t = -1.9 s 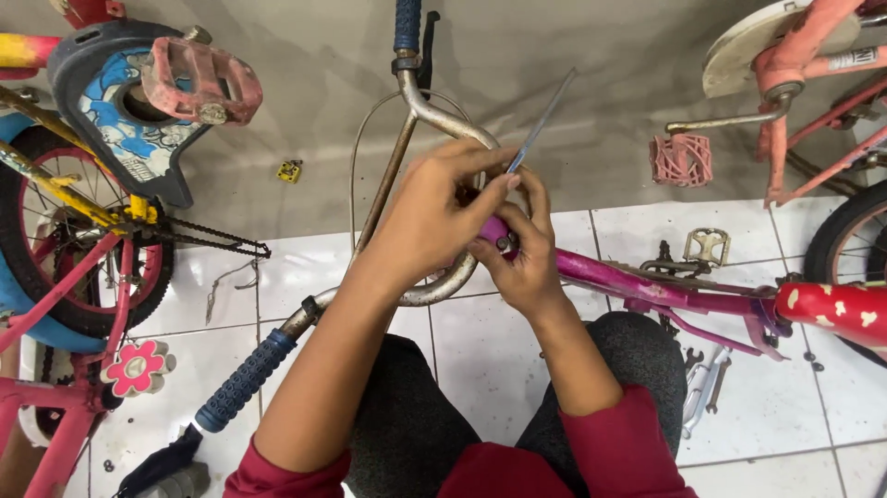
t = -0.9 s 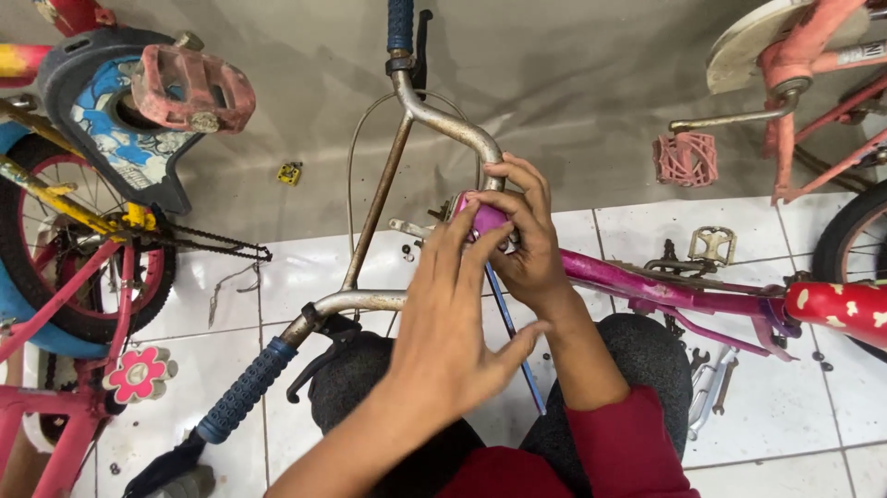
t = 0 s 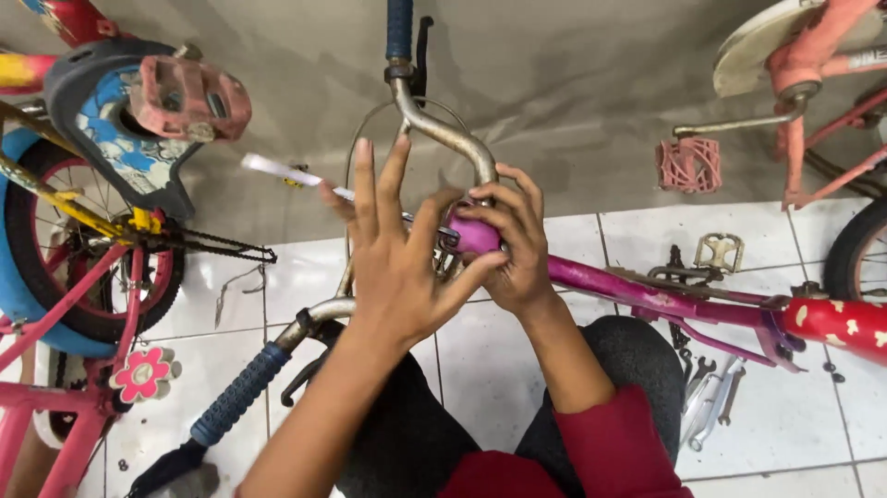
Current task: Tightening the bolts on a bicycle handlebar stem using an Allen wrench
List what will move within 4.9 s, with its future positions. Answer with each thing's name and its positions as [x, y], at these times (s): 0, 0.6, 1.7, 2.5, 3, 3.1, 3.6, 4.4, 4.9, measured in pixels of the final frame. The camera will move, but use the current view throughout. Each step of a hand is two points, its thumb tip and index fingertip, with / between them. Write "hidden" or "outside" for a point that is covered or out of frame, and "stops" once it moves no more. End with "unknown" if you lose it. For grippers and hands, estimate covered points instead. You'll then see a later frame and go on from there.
long silver Allen wrench: [346, 196] [486, 184] [337, 231] [506, 161] [472, 350] [463, 344] [486, 333] [524, 314] [418, 277]
left hand: [508, 251]/[460, 190] [480, 233]/[516, 179] [437, 249]/[428, 243] [476, 246]/[498, 177] [524, 313]/[467, 302] [490, 299]/[480, 215] [441, 254]/[442, 233] [454, 283]/[491, 268] [447, 278]/[445, 224]
right hand: [463, 258]/[459, 213] [462, 244]/[475, 207] [451, 262]/[469, 209] [465, 277]/[484, 198] [460, 279]/[477, 204] [459, 278]/[474, 202] [451, 269]/[468, 197] [448, 254]/[472, 198] [449, 266]/[465, 196]

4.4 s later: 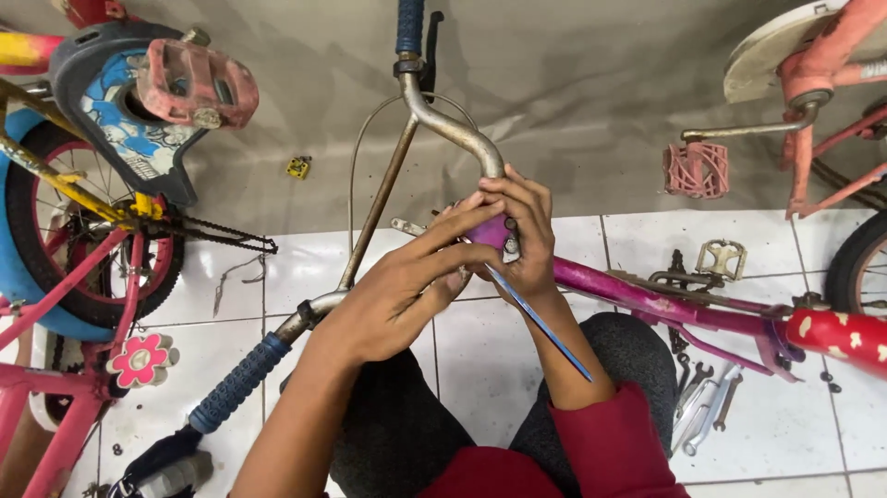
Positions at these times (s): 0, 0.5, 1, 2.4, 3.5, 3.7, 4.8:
long silver Allen wrench: [531, 315] [424, 273] [326, 234] [486, 129] [463, 106] [454, 92] [567, 131]
left hand: [461, 280]/[499, 267] [454, 275]/[454, 220] [453, 244]/[463, 207] [473, 240]/[482, 145] [453, 152]/[456, 106] [447, 149]/[447, 98] [479, 172]/[472, 141]
right hand: [453, 250]/[480, 195] [455, 263]/[474, 192] [463, 264]/[479, 193] [460, 273]/[474, 198] [461, 266]/[477, 189] [460, 263]/[483, 184] [495, 203]/[476, 211]

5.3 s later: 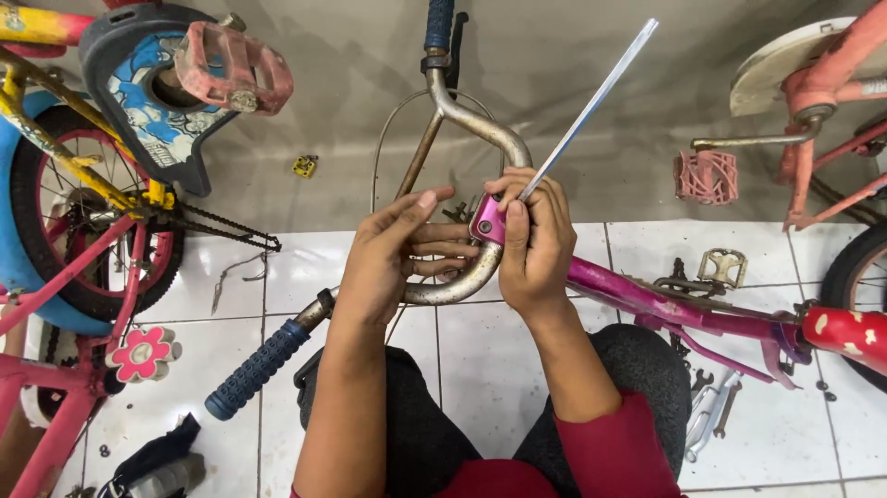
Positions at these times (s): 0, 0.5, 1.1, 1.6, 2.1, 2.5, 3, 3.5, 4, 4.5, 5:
long silver Allen wrench: [582, 116] [581, 119] [586, 120] [595, 235] [584, 271] [560, 324] [479, 331] [464, 327] [438, 305] [442, 308] [467, 318]
left hand: [423, 200]/[445, 196] [401, 193]/[413, 199] [441, 198]/[454, 191] [480, 228]/[474, 201] [481, 223]/[473, 203] [480, 223]/[467, 205] [447, 220]/[446, 207] [472, 440]/[495, 371] [369, 390]/[435, 366] [413, 343]/[458, 303] [471, 272]/[485, 217]
right hand: [516, 201]/[499, 217] [517, 203]/[497, 217] [521, 204]/[498, 217] [517, 215]/[502, 213] [521, 227]/[507, 228] [493, 237]/[488, 237] [479, 238]/[475, 236] [464, 223]/[508, 156] [466, 227]/[484, 181] [480, 231]/[550, 155] [489, 226]/[515, 139]

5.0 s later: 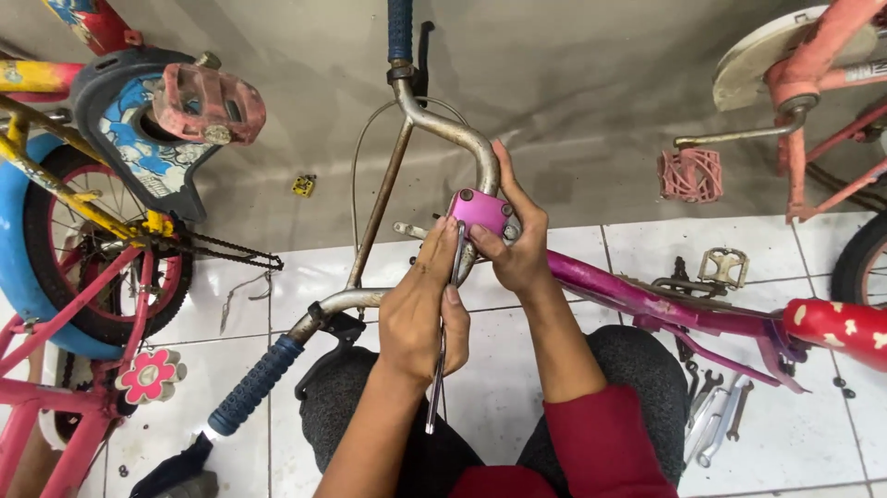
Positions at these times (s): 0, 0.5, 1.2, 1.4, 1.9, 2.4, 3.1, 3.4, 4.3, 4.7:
long silver Allen wrench: [445, 329] [412, 321] [422, 332] [425, 334] [421, 342] [417, 336] [403, 334] [429, 345] [549, 196] [536, 184]
left hand: [447, 284]/[458, 230] [430, 284]/[456, 233] [456, 321]/[455, 263] [453, 314]/[433, 265] [391, 274]/[351, 240] [396, 272]/[378, 256] [437, 370]/[470, 275] [458, 337]/[468, 266] [528, 180]/[479, 199] [435, 186]/[389, 178]
right hand: [471, 237]/[494, 151] [472, 241]/[489, 150] [467, 242]/[445, 216] [424, 281]/[449, 243] [424, 270]/[452, 255] [423, 252]/[450, 249] [460, 236]/[483, 171] [518, 225]/[507, 162] [551, 225]/[510, 190] [516, 193]/[489, 211]

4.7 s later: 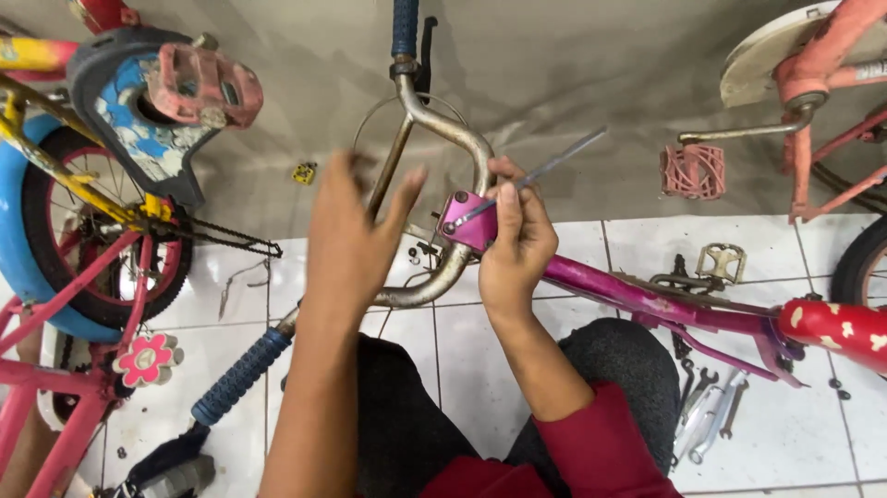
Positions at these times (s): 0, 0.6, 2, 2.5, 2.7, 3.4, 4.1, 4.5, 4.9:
long silver Allen wrench: [529, 177] [522, 182] [520, 176] [507, 195] [510, 213] [507, 233] [540, 264] [545, 271] [539, 312]
bicycle handlebar with blue grips and pink stem: [470, 221] [466, 221] [470, 228] [471, 253] [473, 276] [463, 291] [483, 313] [485, 321] [487, 349]
left hand: [428, 178]/[383, 169] [374, 176]/[340, 176] [358, 205]/[347, 199] [356, 261]/[351, 254] [354, 285]/[344, 275] [365, 298]/[326, 270] [369, 315]/[356, 298] [374, 334]/[358, 313] [381, 361]/[365, 336]
right hand: [509, 185]/[482, 204] [505, 190]/[489, 206] [502, 195]/[475, 181] [493, 204]/[476, 227] [500, 229]/[482, 254] [492, 254]/[474, 269] [526, 287]/[495, 294] [521, 306]/[491, 293] [527, 331]/[498, 340]

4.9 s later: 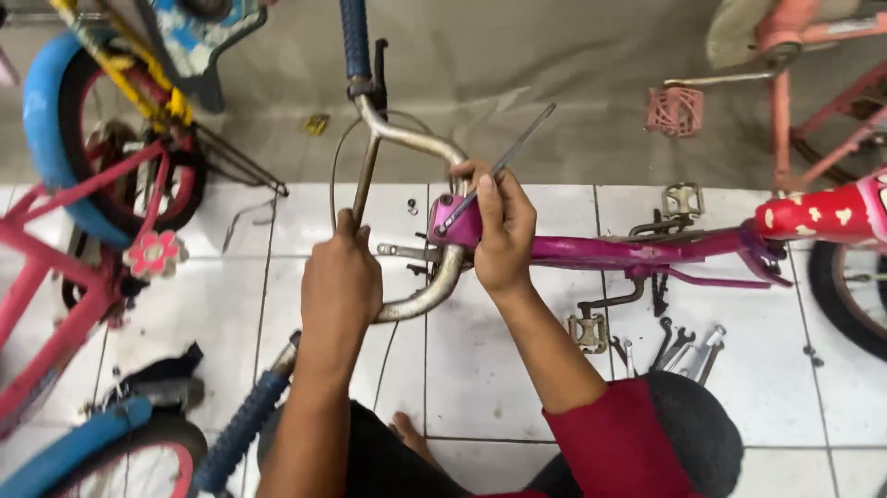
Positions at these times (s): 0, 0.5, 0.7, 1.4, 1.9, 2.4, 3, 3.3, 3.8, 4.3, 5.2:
long silver Allen wrench: [499, 166] [509, 191] [502, 190] [515, 191] [514, 192] [509, 196] [509, 186] [512, 184] [508, 164] [499, 157] [504, 149]
bicycle handlebar with blue grips and pink stem: [456, 221] [463, 232] [452, 234] [463, 235] [460, 240] [456, 239] [460, 229] [463, 226] [462, 211] [462, 219] [466, 224]
left hand: [364, 233]/[352, 221] [355, 222]/[336, 201] [385, 217]/[319, 165] [395, 231]/[351, 172] [457, 272]/[454, 207] [534, 361]/[550, 343] [479, 306]/[418, 220] [449, 278]/[427, 208] [482, 242]/[435, 212] [470, 267]/[434, 204] [410, 218]/[467, 220]
right hand: [487, 178]/[464, 197] [498, 197]/[481, 209] [490, 199]/[474, 204] [495, 199]/[484, 188] [460, 210]/[478, 215] [460, 211]/[484, 209] [464, 190]/[480, 204] [469, 182]/[480, 195] [484, 165]/[477, 176] [472, 167]/[466, 182] [481, 159]/[468, 168]

